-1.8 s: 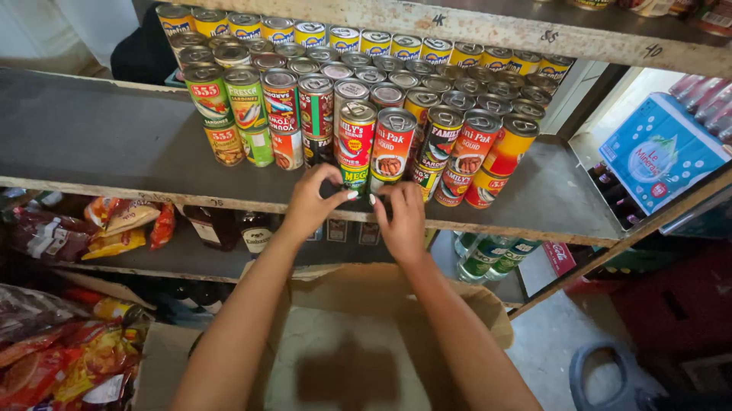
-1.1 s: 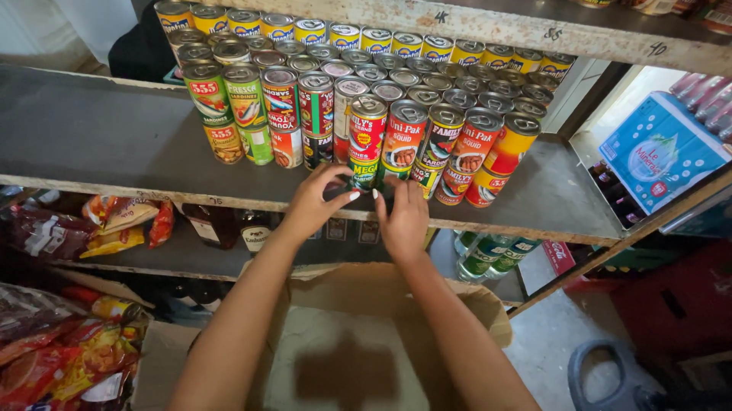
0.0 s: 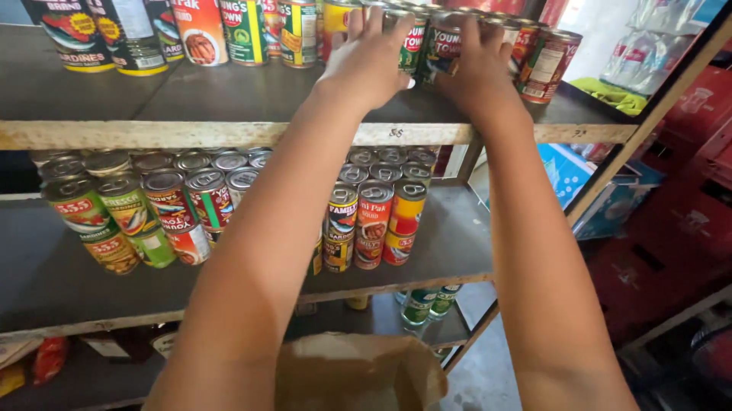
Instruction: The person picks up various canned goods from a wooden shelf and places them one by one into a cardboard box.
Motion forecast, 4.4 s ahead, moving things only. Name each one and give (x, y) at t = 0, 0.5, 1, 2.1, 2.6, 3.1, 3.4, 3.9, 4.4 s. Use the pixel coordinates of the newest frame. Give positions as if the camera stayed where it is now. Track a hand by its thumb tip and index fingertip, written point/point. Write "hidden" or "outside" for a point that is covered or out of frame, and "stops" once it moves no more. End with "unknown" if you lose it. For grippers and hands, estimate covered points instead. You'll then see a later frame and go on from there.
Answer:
dark green Young's Town can: (409, 48) (405, 55) hidden (156, 294) (156, 294) (156, 294) (156, 294) (156, 294) (165, 284)
dark green Young's Town can: (444, 51) (444, 51) (511, 119) (225, 276) stops
black Family's Brand sardine can: (75, 34) (75, 34) hidden hidden hidden hidden (63, 280) (139, 245) (147, 252)
black Family's Brand sardine can: (130, 37) (130, 37) (130, 37) (130, 37) (156, 66) (215, 258) (196, 260) (198, 239) (186, 232)
right hand: (439, 78)/(462, 11) (433, 85)/(466, 29) (465, 155)/(551, 160) (146, 40)/(146, 19) (138, 68)/(156, 59) (208, 288)/(254, 257) (193, 280)/(189, 250) (205, 251)/(190, 217) (207, 284)/(194, 258)

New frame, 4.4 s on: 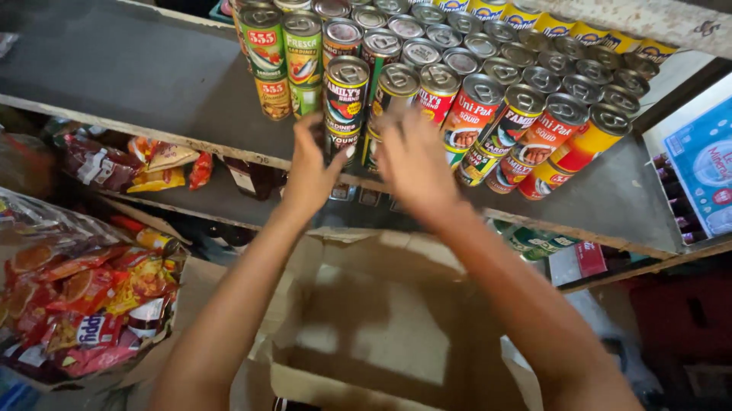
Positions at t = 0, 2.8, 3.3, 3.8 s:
green yellow-striped sardine can: hidden hidden (362, 123) (303, 88)
right hand: (379, 156)/(380, 125) outside (364, 143)/(372, 95) (305, 91)/(306, 57)

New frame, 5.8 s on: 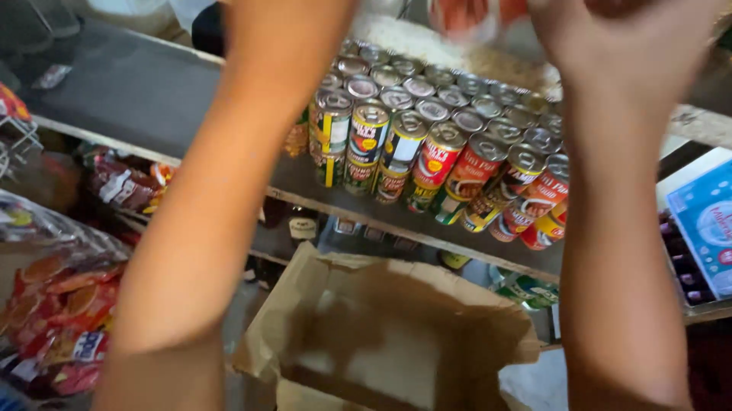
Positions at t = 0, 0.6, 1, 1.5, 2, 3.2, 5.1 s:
black Family's Brand sardine can: hidden (332, 235) (345, 246) (298, 233) (354, 289) (287, 175) (302, 174)
orange Uni-Pak squid can: hidden (347, 277) (347, 288) (388, 243) (386, 254) (280, 123) (294, 127)
left hand: (388, 16)/outside (354, 249)/(305, 154) (360, 267)/(327, 178) (325, 261)/(295, 215) (378, 306)/(360, 253) (299, 158)/(271, 136) (650, 132)/(656, 30)

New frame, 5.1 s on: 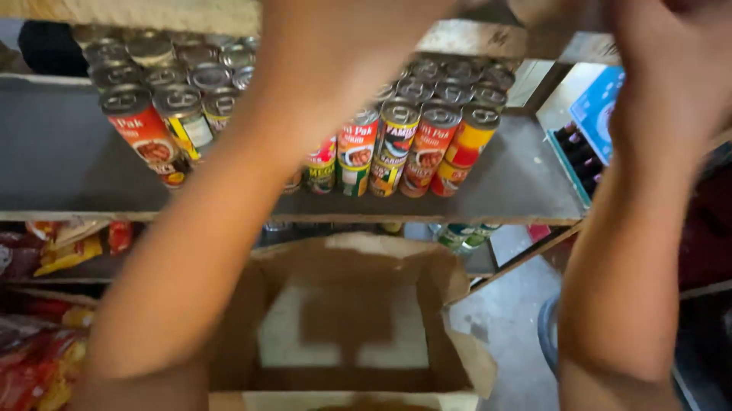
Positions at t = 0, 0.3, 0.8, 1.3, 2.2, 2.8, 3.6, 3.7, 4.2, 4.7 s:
yellow and red 555 can: hidden (405, 242) (397, 231) (394, 221) (389, 228) (400, 221) (418, 197) (412, 192) stops
orange Uni-Pak squid can: hidden (512, 200) (422, 206) (423, 185) (419, 199) (430, 187) (456, 202) (447, 199) (445, 198) (443, 194)
left hand: (437, 81)/outside (430, 258)/(399, 196) (422, 240)/(396, 187) (415, 231)/(396, 190) (419, 238)/(400, 196) (418, 236)/(398, 195) (426, 218)/(408, 173) (420, 217)/(407, 176) (411, 221)/(416, 186) (411, 221)/(416, 188)
right hand: (613, 22)/(613, 19) (498, 218)/(595, 191) (413, 221)/(466, 180) (411, 223)/(442, 178) (416, 209)/(441, 159) (423, 219)/(455, 169) (444, 215)/(465, 181) (441, 215)/(458, 181) (439, 224)/(450, 181) (437, 216)/(449, 177)

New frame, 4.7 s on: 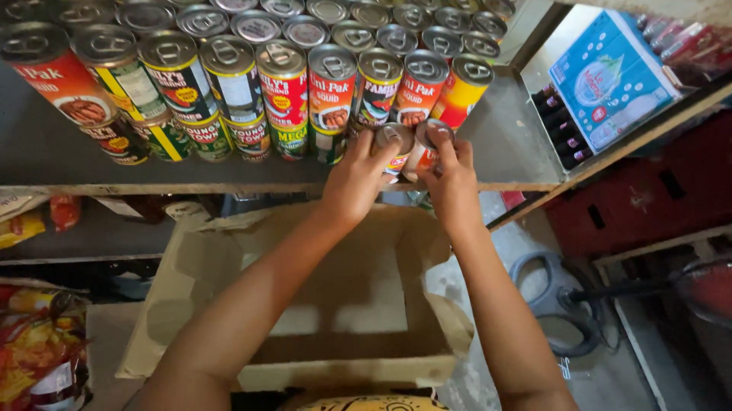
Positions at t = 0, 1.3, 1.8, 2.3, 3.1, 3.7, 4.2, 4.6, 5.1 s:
yellow and red 555 can: (391, 151) (392, 165) stops
orange Uni-Pak squid can: (427, 148) (422, 164) stops
orange Uni-Pak squid can: hidden outside outside outside (411, 107) (411, 109) (409, 111) (407, 110) (411, 134)
dark red Young's Town can: hidden outside outside outside (455, 119) (452, 112) (451, 112) (465, 109) (465, 109)
left hand: (392, 178)/(398, 142) outside outside unknown
right hand: (419, 174)/(433, 130) outside outside outside (429, 151)/(475, 107) (439, 151)/(473, 93) (445, 149)/(476, 87) (449, 152)/(491, 124) (410, 140)/(432, 93)

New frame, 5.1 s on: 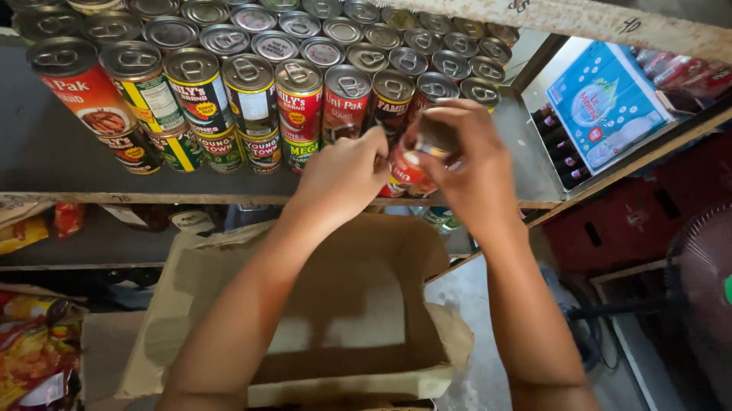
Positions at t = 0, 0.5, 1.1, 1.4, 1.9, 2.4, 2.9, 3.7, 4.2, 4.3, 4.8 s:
orange Uni-Pak squid can: (421, 151) (406, 138) (429, 130) stops
black Family's Brand sardine can: outside outside outside outside outside (469, 17) (375, 173) (374, 169) (367, 174) stops
green yellow-striped sardine can: hidden hidden hidden outside outside outside (525, 173) (439, 176) (412, 167) (401, 170) (309, 172)
left hand: (388, 164)/(377, 153) (403, 174)/(381, 155) (435, 136)/(407, 142) outside outside outside (386, 190)/(376, 147) (374, 203)/(375, 169) (383, 206)/(369, 170) (384, 223)/(356, 166) (329, 195)/(290, 157)
right hand: (420, 157)/(441, 113) (415, 150)/(411, 104) (676, 42)/(706, 16) outside outside outside (496, 200)/(566, 182) (428, 201)/(472, 168) (406, 189)/(447, 158) (400, 193)/(439, 161) (326, 251)/(334, 226)

